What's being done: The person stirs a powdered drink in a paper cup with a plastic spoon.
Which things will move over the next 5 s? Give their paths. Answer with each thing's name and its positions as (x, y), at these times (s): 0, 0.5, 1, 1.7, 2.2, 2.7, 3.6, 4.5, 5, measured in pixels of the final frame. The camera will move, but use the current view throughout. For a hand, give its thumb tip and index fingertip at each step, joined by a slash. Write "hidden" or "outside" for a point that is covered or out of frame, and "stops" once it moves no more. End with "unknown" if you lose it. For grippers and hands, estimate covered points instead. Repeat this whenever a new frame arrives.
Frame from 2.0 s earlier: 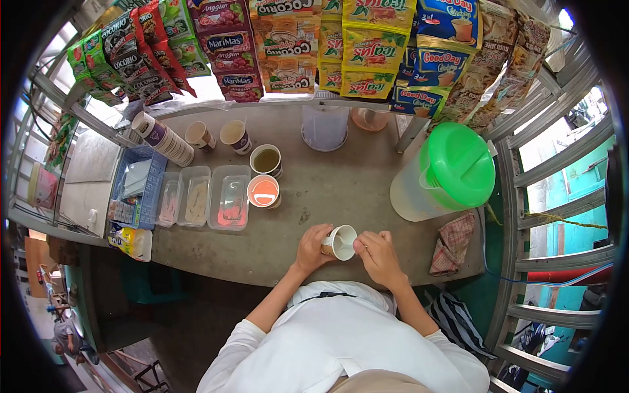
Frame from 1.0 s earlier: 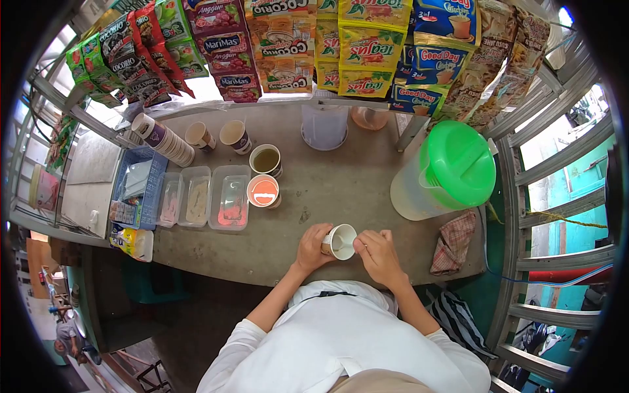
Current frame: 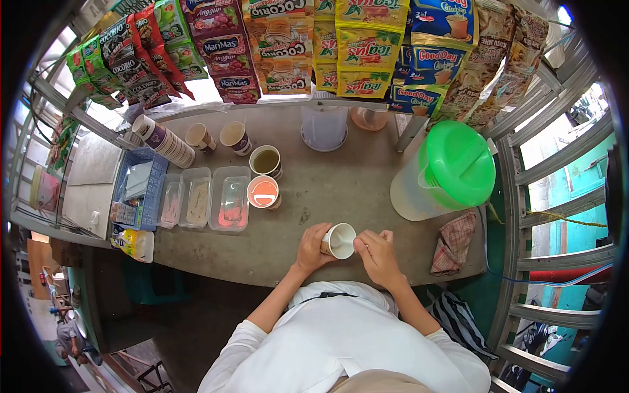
white plastic spoon: (346, 242) (346, 242) (336, 237) (333, 245) (334, 245) (330, 248) (330, 244) stops
left hand: (341, 253)/(329, 226) (342, 255)/(329, 226) (340, 252)/(320, 225) (331, 242)/(320, 225) (337, 246)/(322, 228) (339, 249)/(325, 230) (338, 248)/(323, 229) (336, 245)/(323, 228) (335, 244)/(322, 227)
right hand: (355, 243)/(358, 248) (356, 243)/(358, 247) (355, 249)/(354, 251) (351, 253)/(350, 253) (345, 260)/(343, 258) (341, 266)/(339, 263) stops

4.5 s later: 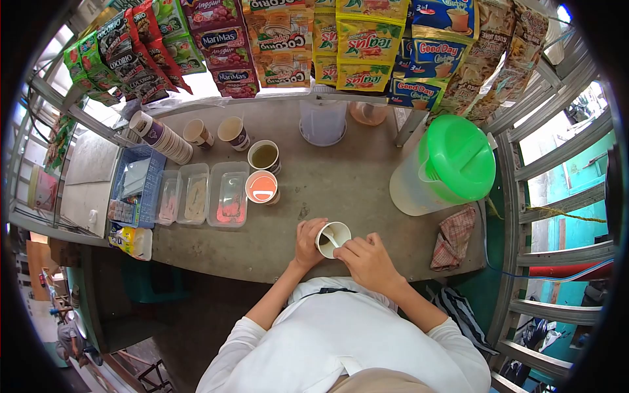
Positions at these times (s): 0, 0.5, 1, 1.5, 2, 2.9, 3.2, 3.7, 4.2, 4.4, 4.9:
right hand: (345, 259)/(338, 256) (341, 258)/(342, 255) (345, 257)/(347, 253) (344, 259)/(344, 255) (350, 254)/(350, 251) (348, 251)/(349, 248) stops

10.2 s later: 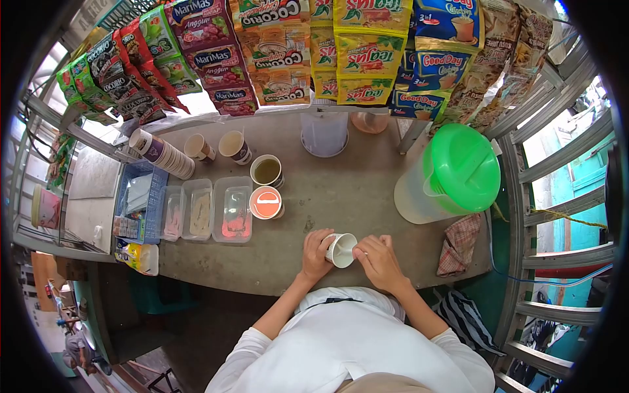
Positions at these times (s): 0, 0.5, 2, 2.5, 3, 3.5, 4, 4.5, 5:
left hand: (339, 249)/(333, 236) (339, 250)/(333, 237) (340, 251)/(332, 236) (347, 261)/(331, 237) (343, 255)/(330, 242) stops

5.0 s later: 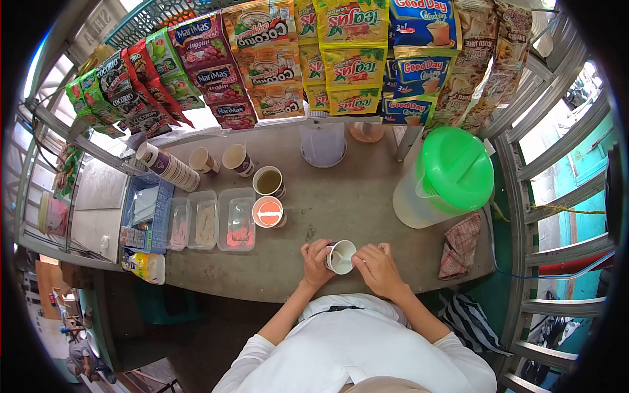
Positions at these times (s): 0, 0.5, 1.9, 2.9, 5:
left hand: (342, 259)/(329, 249) (344, 259)/(330, 249) (347, 264)/(332, 246) (349, 272)/(333, 245) (346, 265)/(332, 243)

